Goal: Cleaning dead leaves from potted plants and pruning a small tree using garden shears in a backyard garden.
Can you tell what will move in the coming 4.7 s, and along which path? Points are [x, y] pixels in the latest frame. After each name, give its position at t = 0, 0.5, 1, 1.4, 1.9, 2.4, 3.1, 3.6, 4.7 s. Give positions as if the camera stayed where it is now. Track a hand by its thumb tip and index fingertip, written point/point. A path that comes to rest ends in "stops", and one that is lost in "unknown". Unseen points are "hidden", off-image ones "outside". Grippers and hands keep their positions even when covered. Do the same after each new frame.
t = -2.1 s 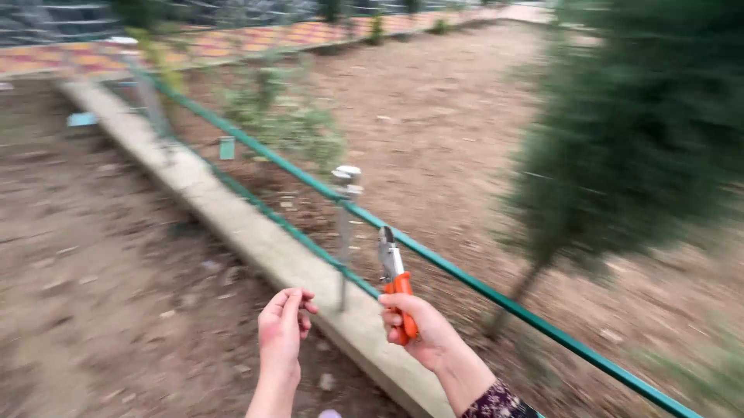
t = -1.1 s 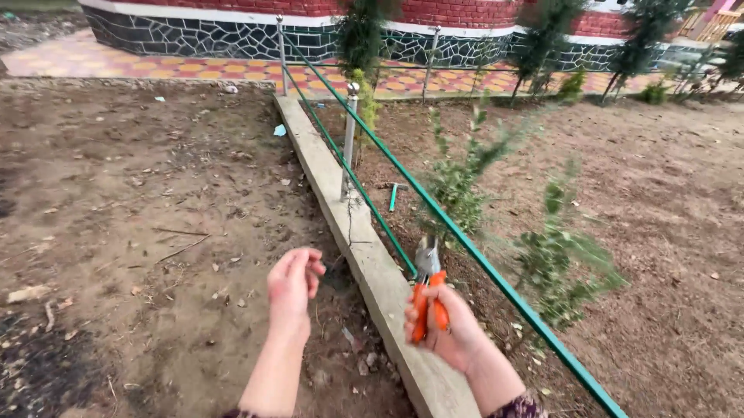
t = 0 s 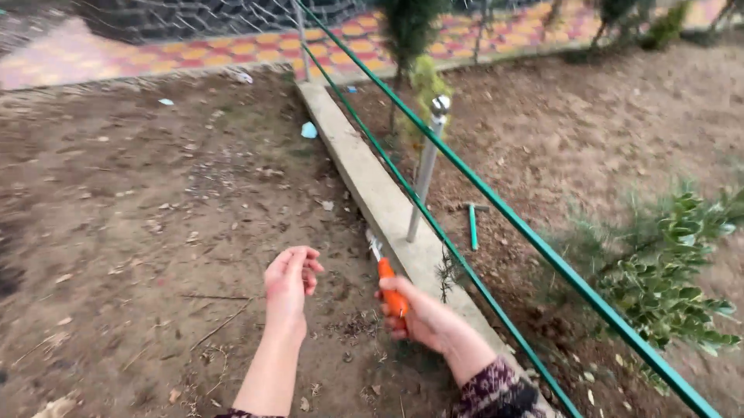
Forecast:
orange-handled pruning shears: [386, 273] [409, 239] [455, 263] [434, 270] [430, 269] [448, 274] [458, 321] [443, 312] [431, 310]
thin pine twig: [445, 276] [445, 276] [445, 276] [445, 276] [445, 276] [445, 276] [444, 292] [434, 283] [435, 282]
left hand: [304, 253]/[318, 256] [361, 205]/[368, 207] [415, 223]/[419, 229] [423, 237]/[427, 243] [422, 235]/[426, 240] [425, 243]/[426, 250] [423, 279]/[415, 289] [404, 269]/[399, 279] [408, 268]/[402, 278]
right hand: [381, 284]/[378, 298] [401, 254]/[393, 247] [445, 262]/[432, 264] [425, 266]/[414, 270] [421, 263]/[419, 268] [443, 264]/[431, 272] [448, 326]/[464, 333] [444, 319]/[453, 323] [424, 311]/[430, 325]

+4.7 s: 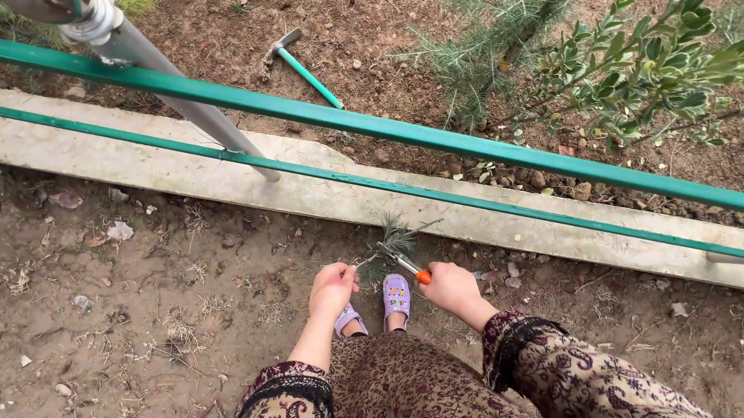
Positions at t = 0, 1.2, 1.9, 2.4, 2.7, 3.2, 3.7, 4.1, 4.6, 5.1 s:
orange-handled pruning shears: [416, 272] [416, 279] [425, 271] [412, 257] [405, 254] [419, 259] [458, 249] [472, 257] [439, 275] [428, 286]
thin pine twig: [392, 245] [388, 249] [389, 249] [384, 247] [381, 246] [390, 246] [387, 244] [398, 238] [408, 234] [418, 237]
left hand: [355, 269]/[361, 284] [350, 281]/[356, 296] [352, 283]/[358, 297] [339, 281]/[343, 294] [339, 284]/[343, 299] [352, 275]/[355, 291] [336, 275]/[336, 295] [351, 256]/[352, 278] [367, 246]/[375, 267] [390, 243]/[398, 261]
right hand: [417, 288]/[430, 286] [415, 297]/[428, 290] [419, 289]/[429, 292] [421, 274]/[432, 270] [414, 267]/[423, 262] [414, 274]/[431, 279] [449, 256]/[462, 275] [470, 273]/[472, 280] [446, 294]/[449, 271] [433, 300]/[442, 285]

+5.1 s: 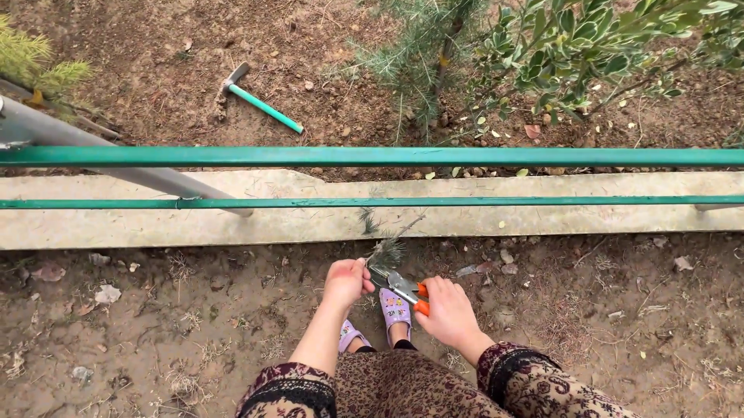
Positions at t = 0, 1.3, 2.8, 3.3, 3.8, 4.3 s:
orange-handled pruning shears: [410, 295] [413, 295] [393, 292] [415, 279] [397, 305] [382, 303]
thin pine twig: [387, 248] [388, 247] [379, 247] [379, 251] [373, 250] [366, 252]
left hand: [361, 260]/[371, 277] [360, 259]/[369, 274] [354, 272]/[366, 285] [349, 273]/[359, 285] [336, 278]/[347, 291] [326, 291]/[337, 306]
right hand: [417, 309]/[424, 291] [411, 308]/[419, 306] [397, 309]/[404, 311] [409, 298]/[416, 304] [392, 302]/[386, 318] [377, 297]/[370, 312]

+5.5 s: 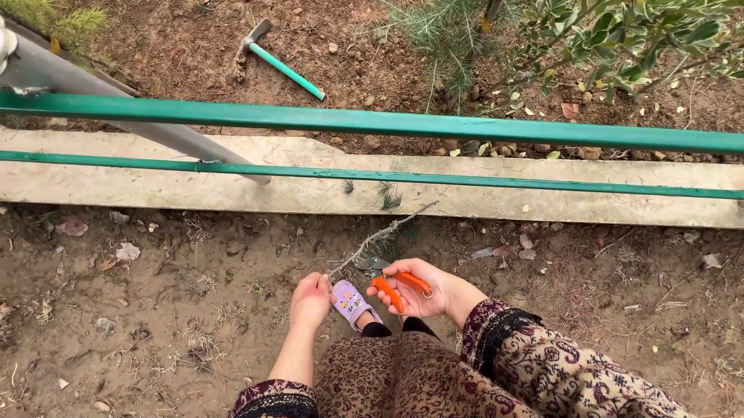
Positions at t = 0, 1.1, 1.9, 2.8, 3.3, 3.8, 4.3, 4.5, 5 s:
orange-handled pruning shears: [391, 281] [389, 286] [386, 275] [408, 298] [402, 298] [401, 297] [391, 293] [388, 287] [385, 292]
left hand: [326, 280]/[335, 296] [327, 279]/[336, 295] [321, 283]/[331, 300] [330, 283]/[340, 299] [335, 286]/[343, 305] [334, 288]/[341, 306] [344, 293]/[349, 312] [343, 296]/[348, 315] [347, 297]/[350, 318]
right hand: [382, 271]/[373, 292] [378, 278]/[370, 298] [375, 266]/[381, 281] [398, 298]/[398, 311] [400, 305]/[394, 315] [404, 313]/[397, 315] [386, 311]/[386, 317] [384, 304]/[387, 309] [376, 302]/[378, 307]

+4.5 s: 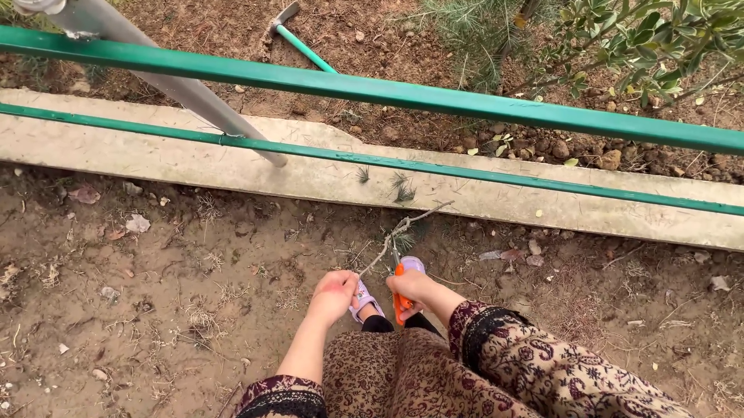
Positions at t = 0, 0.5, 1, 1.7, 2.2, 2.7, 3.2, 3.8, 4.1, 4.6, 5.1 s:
orange-handled pruning shears: [399, 275] [395, 280] [394, 279] [411, 275] [426, 270] [436, 278] [411, 281] [410, 278] [412, 276] [421, 285] [403, 285]
left hand: [355, 278]/[359, 298] [358, 281]/[361, 301] [366, 274]/[369, 294] [368, 274]/[368, 293] [366, 268]/[372, 281] [364, 271]/[364, 291] [368, 274]/[367, 292] [371, 277]/[370, 297] [369, 277]/[367, 296] [356, 283]/[357, 304] [362, 294]/[362, 314]
right hand: [394, 291]/[395, 297] [386, 289]/[386, 294] [385, 282]/[387, 289] [397, 276]/[401, 290] [409, 275]/[417, 284] [425, 289]/[431, 293] [401, 284]/[403, 293] [398, 285]/[402, 297] [403, 285]/[409, 297] [410, 283]/[412, 295] [395, 282]/[392, 297]

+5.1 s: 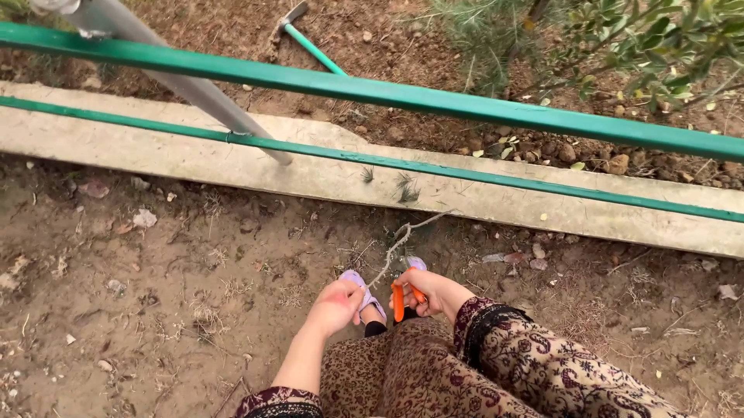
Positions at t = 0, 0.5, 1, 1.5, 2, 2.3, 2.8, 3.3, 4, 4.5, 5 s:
left hand: [362, 295]/[362, 315] [363, 297]/[367, 316] [367, 292]/[368, 313] [371, 292]/[370, 313] [372, 292]/[371, 315] [374, 292]/[372, 313] [375, 293]/[374, 314] [376, 295]/[375, 315] [351, 281]/[357, 300] [358, 283]/[364, 304] [363, 282]/[366, 304]
right hand: [395, 284]/[393, 298] [395, 277]/[396, 296] [401, 279]/[403, 295] [392, 283]/[395, 300] [390, 285]/[393, 296] [391, 285]/[393, 293] [389, 287]/[391, 302] [391, 290]/[391, 306] [383, 297]/[391, 305] [377, 286]/[387, 296] [380, 277]/[384, 290]

